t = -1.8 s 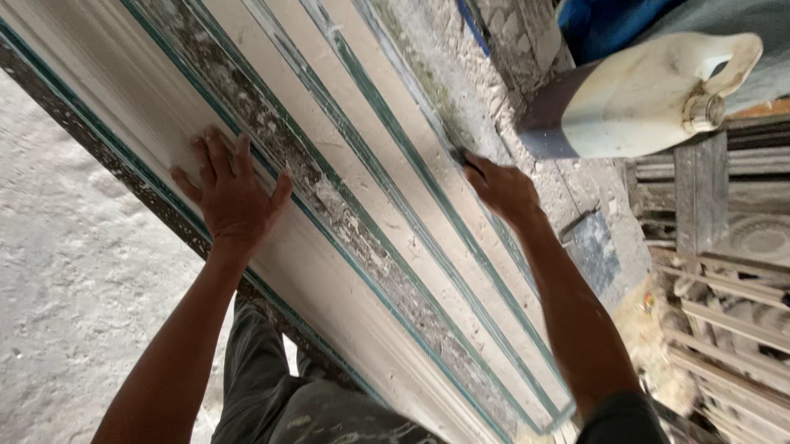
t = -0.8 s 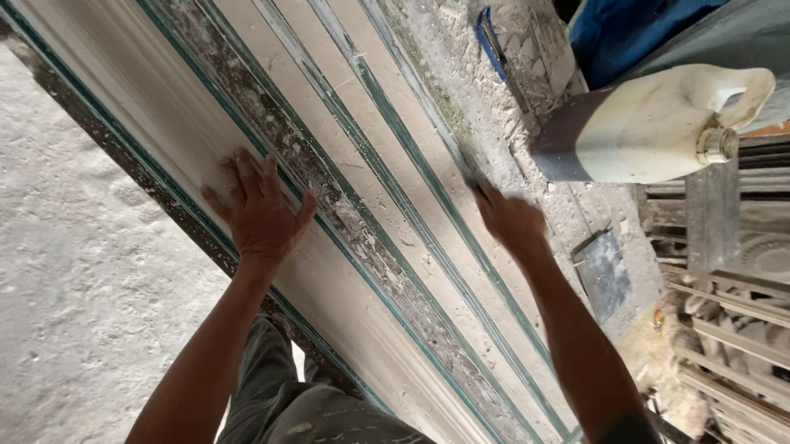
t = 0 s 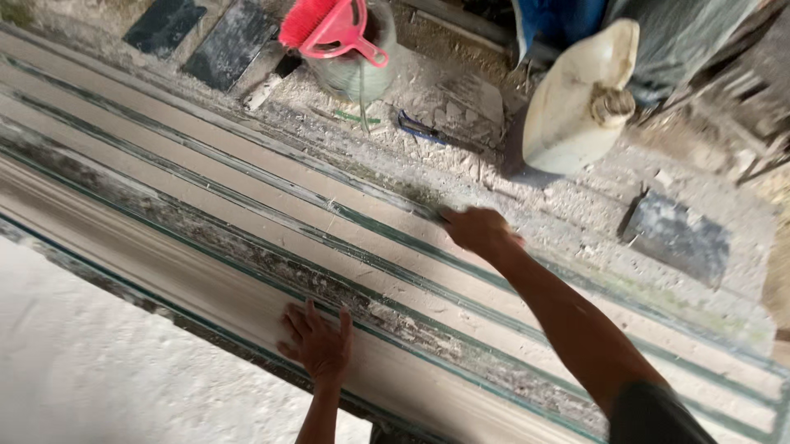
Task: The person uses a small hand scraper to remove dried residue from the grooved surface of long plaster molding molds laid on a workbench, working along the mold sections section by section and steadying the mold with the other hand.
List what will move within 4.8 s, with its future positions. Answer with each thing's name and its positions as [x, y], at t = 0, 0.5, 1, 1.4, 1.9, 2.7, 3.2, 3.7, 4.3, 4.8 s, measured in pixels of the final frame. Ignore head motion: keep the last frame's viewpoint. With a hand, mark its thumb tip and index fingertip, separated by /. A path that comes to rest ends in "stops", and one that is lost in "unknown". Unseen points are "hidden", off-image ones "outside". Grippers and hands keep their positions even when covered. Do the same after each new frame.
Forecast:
small dark hand scraper: [441, 217] [496, 256] [467, 230] [446, 228] [375, 206] [445, 237] [425, 233] [369, 210] [366, 211] [354, 198]
left hand: [344, 311]/[303, 300] [351, 326]/[307, 315] [340, 289]/[296, 264] [299, 186]/[256, 176] [292, 191]/[254, 181] [301, 194]/[261, 182] [304, 195]/[265, 184] [300, 194]/[267, 184] [300, 196]/[272, 189] [305, 198]/[277, 191]
right hand: [450, 225]/[445, 215] [498, 267]/[496, 250] [462, 239]/[457, 227] [446, 237]/[448, 228] [381, 219]/[379, 213] [431, 247]/[428, 226] [419, 245]/[418, 223] [367, 222]/[367, 204] [359, 218]/[366, 207] [349, 204]/[353, 196]

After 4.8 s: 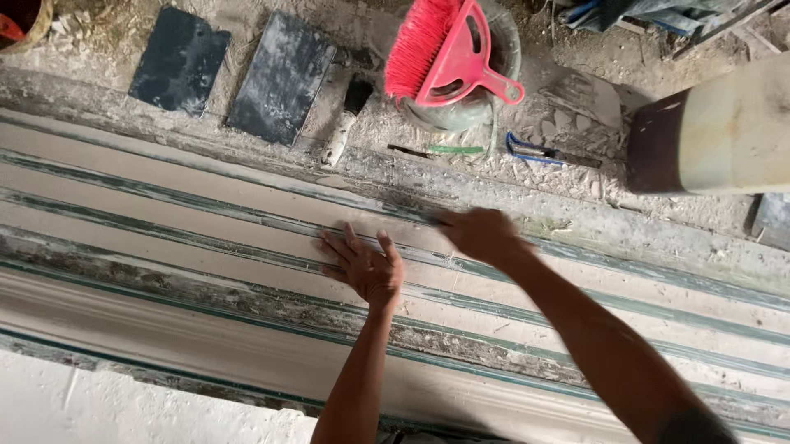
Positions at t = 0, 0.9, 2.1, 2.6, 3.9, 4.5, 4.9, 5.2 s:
small dark hand scraper: [434, 218] [550, 264] [530, 257] [410, 234] [448, 239] [377, 221] [399, 230] [289, 192]
left hand: [384, 232]/[342, 225] [374, 230]/[329, 221] [375, 246]/[314, 219] [375, 249]/[317, 217] [317, 225]/[249, 206] [320, 229]/[257, 204] stops
right hand: [434, 229]/[429, 214] [548, 281]/[543, 255] [533, 271]/[516, 249] [441, 253]/[421, 231] [456, 256]/[447, 229] [390, 241]/[376, 215] [404, 248]/[395, 220] [303, 208]/[299, 188]

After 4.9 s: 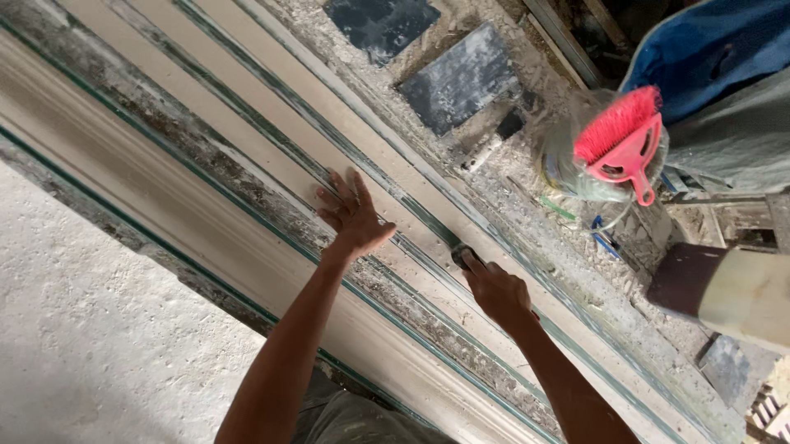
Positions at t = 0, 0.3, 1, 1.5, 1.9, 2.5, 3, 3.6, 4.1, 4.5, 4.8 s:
small dark hand scraper: [464, 257] [385, 179] [469, 230] [493, 200] [511, 267] [481, 227] [498, 244] [472, 212] [499, 231] [432, 159] [512, 244]
white-handled paintbrush with black bristles: [494, 141] [494, 141] [494, 141] [514, 151] stops
right hand: [463, 274]/[464, 247] [392, 199]/[394, 179] [466, 244]/[466, 227] [485, 194]/[486, 187] [509, 284]/[511, 264] [479, 239]/[480, 220] [491, 250]/[488, 226] [468, 219]/[462, 199] [495, 237]/[491, 216] [449, 174]/[436, 150] [509, 254]/[506, 230]

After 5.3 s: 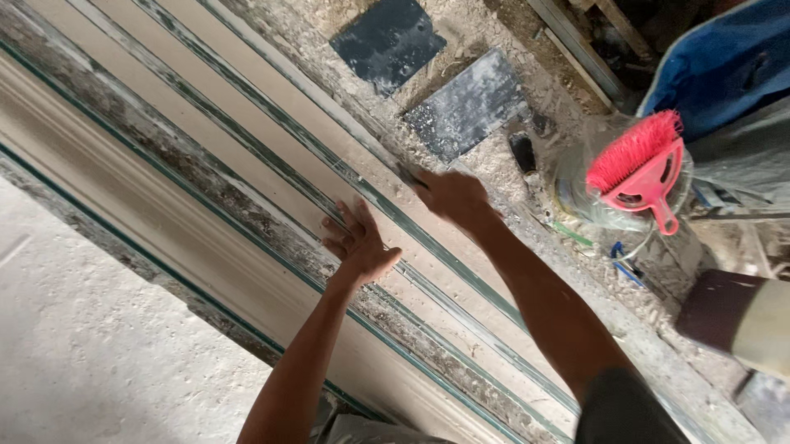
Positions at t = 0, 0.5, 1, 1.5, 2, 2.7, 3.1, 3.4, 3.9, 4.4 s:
small dark hand scraper: [412, 176] [384, 145] [371, 124] [372, 138] [366, 135] [468, 221] [459, 217] [589, 329] [527, 374] [468, 307]
left hand: [404, 249]/[357, 200] [407, 249]/[361, 198] [410, 251]/[366, 203] [412, 252]/[365, 202] [409, 250]/[365, 200] [406, 251]/[363, 202] [403, 249]/[359, 201] [405, 248]/[359, 204] [351, 269]/[319, 241] [346, 294]/[301, 274]
right hand: [416, 192]/[417, 174] [385, 156]/[387, 143] [366, 128]/[369, 122] [377, 148]/[382, 141] [364, 143]/[368, 131] [470, 240]/[473, 221] [461, 232]/[465, 216] [581, 332]/[583, 318] [531, 400]/[533, 372] [484, 332]/[472, 309]

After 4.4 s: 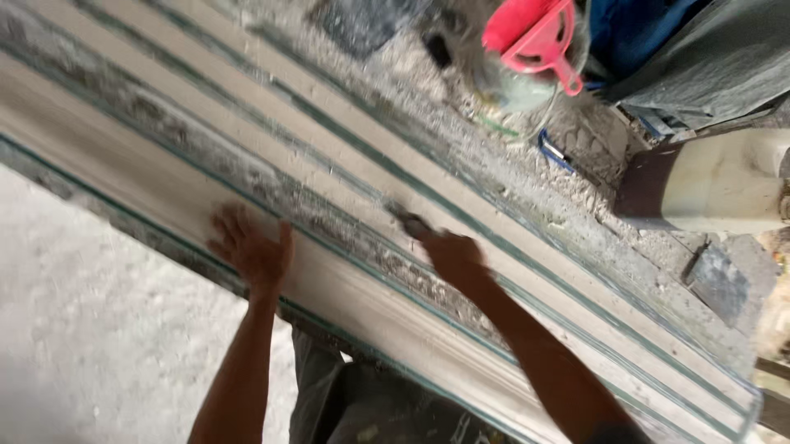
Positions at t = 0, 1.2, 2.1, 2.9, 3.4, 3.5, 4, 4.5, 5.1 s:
small dark hand scraper: [413, 226] [385, 211] [441, 268] [348, 213] [342, 203] [323, 187] [292, 167] [288, 164] [434, 244]
left hand: [285, 219]/[236, 203] [286, 213]/[245, 198] [290, 212]/[250, 197] [243, 182]/[201, 163] [188, 143]/[156, 135] [194, 145]/[160, 136] [193, 143]/[165, 135] [192, 143]/[169, 135] [172, 136]/[155, 128]
right hand: [431, 247]/[418, 228] [400, 228]/[386, 210] [451, 290]/[440, 259] [350, 231]/[340, 198] [354, 222]/[335, 190] [335, 210]/[317, 180] [303, 186]/[289, 160] [297, 184]/[284, 156] [449, 261]/[422, 235]

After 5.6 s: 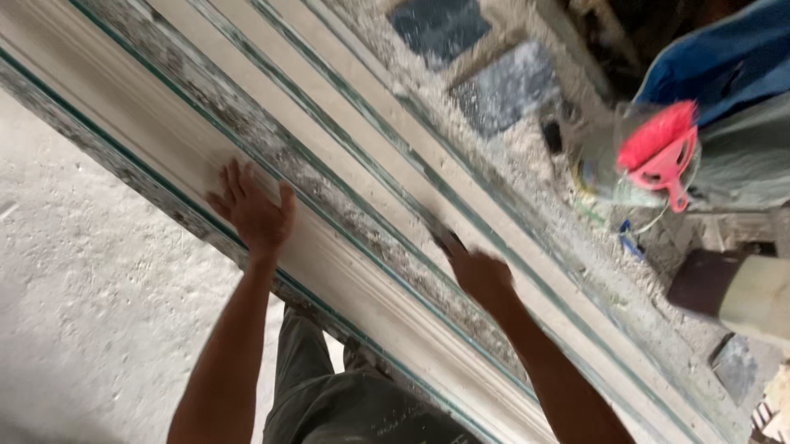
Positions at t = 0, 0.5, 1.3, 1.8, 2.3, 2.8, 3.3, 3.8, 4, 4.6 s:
small dark hand scraper: [446, 239] [485, 278] [354, 144] [406, 187] [424, 209] [468, 209] [414, 160] [380, 138] [365, 122] [366, 137]
left hand: [283, 180]/[246, 163] [288, 183]/[249, 164] [292, 185]/[253, 164] [306, 190]/[265, 171] [310, 188]/[272, 168] [307, 191]/[266, 169] [299, 187]/[258, 166] [309, 204]/[267, 179] [316, 215]/[274, 190] [290, 58]/[243, 28]
right hand: [453, 260]/[445, 235] [486, 297]/[483, 269] [364, 167]/[354, 146] [410, 205]/[404, 179] [416, 217]/[407, 189] [465, 223]/[464, 193] [415, 178]/[412, 156] [383, 154]/[384, 137] [378, 149]/[372, 128] [379, 154]/[371, 139]

